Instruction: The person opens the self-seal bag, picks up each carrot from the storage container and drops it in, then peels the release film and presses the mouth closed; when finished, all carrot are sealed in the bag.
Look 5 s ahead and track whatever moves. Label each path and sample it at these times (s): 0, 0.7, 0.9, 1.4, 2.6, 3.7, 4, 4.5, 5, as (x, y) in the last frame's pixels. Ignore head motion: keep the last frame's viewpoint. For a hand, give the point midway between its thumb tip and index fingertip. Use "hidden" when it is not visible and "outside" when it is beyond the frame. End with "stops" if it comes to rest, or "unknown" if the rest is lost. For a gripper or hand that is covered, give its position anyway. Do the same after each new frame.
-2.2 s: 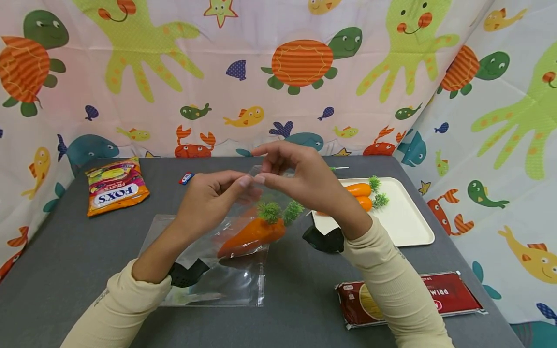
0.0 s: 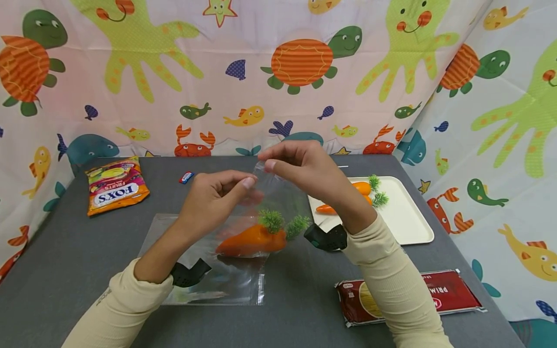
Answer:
thin clear release film strip: hidden hidden hidden hidden (264, 162) (285, 170) (296, 172) (300, 179) (296, 179)
left hand: (259, 184) (259, 184) (258, 182) (259, 182) (262, 180) (249, 175) stops
right hand: (266, 163) (261, 171) (260, 175) (263, 172) (270, 159) (296, 146) (304, 150) (303, 169) (297, 185)

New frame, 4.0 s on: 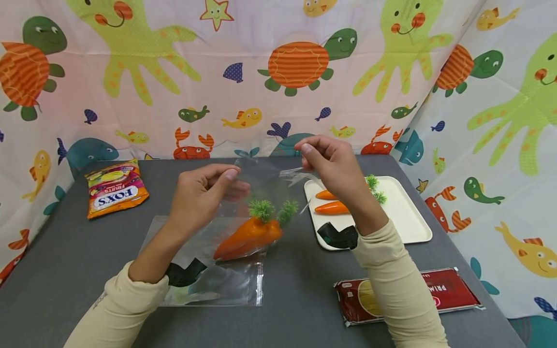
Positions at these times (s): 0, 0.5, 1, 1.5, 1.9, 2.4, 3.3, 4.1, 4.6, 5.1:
clear bag with two toy carrots: (248, 219) (249, 219) (248, 219) (246, 220) (243, 219) (240, 217) (238, 215) (240, 216) (219, 218) (232, 218)
thin clear release film strip: (292, 172) (297, 179) (293, 179) (294, 178) (299, 177) (313, 177) (336, 179) (350, 183) hidden hidden
left hand: (243, 174) (243, 174) (243, 174) (239, 173) (229, 169) (223, 167) stops
right hand: (301, 151) (300, 169) (294, 185) (299, 177) (316, 178) (337, 177) (370, 184) (388, 186) (371, 205) (326, 250)

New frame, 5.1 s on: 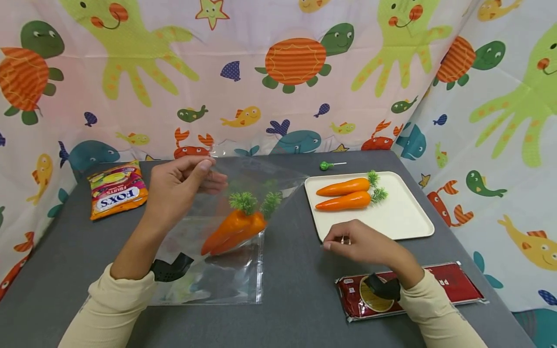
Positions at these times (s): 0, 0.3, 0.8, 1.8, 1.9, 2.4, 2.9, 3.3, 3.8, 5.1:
thin clear release film strip: hidden hidden hidden hidden hidden (302, 226) (305, 232) (309, 232) (315, 255) (319, 251)
right hand: (326, 247) (310, 257) (304, 257) (304, 241) (304, 234) (307, 224) (306, 219) (308, 219) (315, 241) (302, 200)

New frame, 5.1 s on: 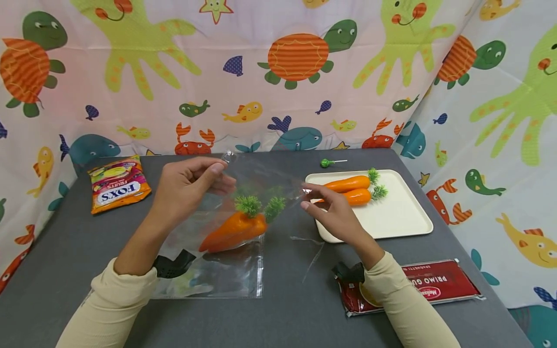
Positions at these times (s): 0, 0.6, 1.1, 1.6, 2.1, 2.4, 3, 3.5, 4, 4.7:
clear bag with two toy carrots: (237, 216) (242, 213) (258, 213) (262, 213) (263, 212) (263, 212) (264, 216) (263, 219) stops
left hand: (229, 169) (224, 167) (220, 166) (222, 173) (222, 176) (221, 174) (220, 177) (218, 180) (219, 182) (223, 182)
right hand: (303, 196) (303, 195) (321, 183) (321, 183) (322, 180) (323, 178) (323, 184) (327, 187) stops

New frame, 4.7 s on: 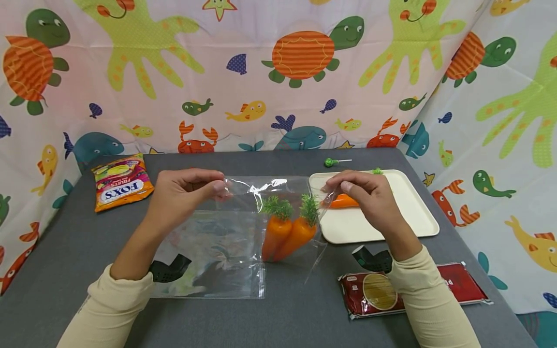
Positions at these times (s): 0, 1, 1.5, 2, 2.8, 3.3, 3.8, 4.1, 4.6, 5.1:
clear bag with two toy carrots: (268, 221) (264, 220) (264, 221) (267, 225) (266, 229) (264, 228) (256, 227) (249, 228) (243, 233) (241, 222)
left hand: (226, 182) (222, 179) (225, 178) (244, 189) (254, 195) (251, 203) (242, 196) (235, 199) (224, 205) (224, 218)
right hand: (335, 185) (326, 189) (333, 196) (321, 188) (301, 200) (294, 198) (303, 187) (301, 187) (286, 202) (286, 192)

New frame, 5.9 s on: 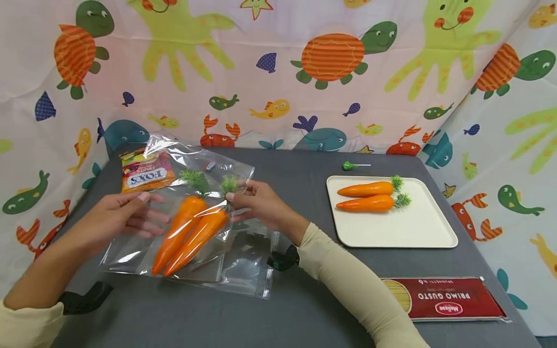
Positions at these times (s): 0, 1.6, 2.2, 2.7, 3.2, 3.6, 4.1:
clear bag with two toy carrots: (181, 216) (99, 232) (105, 231) stops
left hand: (162, 197) (77, 219) (169, 219) (243, 247) (253, 247) (258, 246) (268, 244)
right hand: (235, 189) (169, 204) (197, 192) (241, 189) (268, 206) (278, 224) (281, 238)

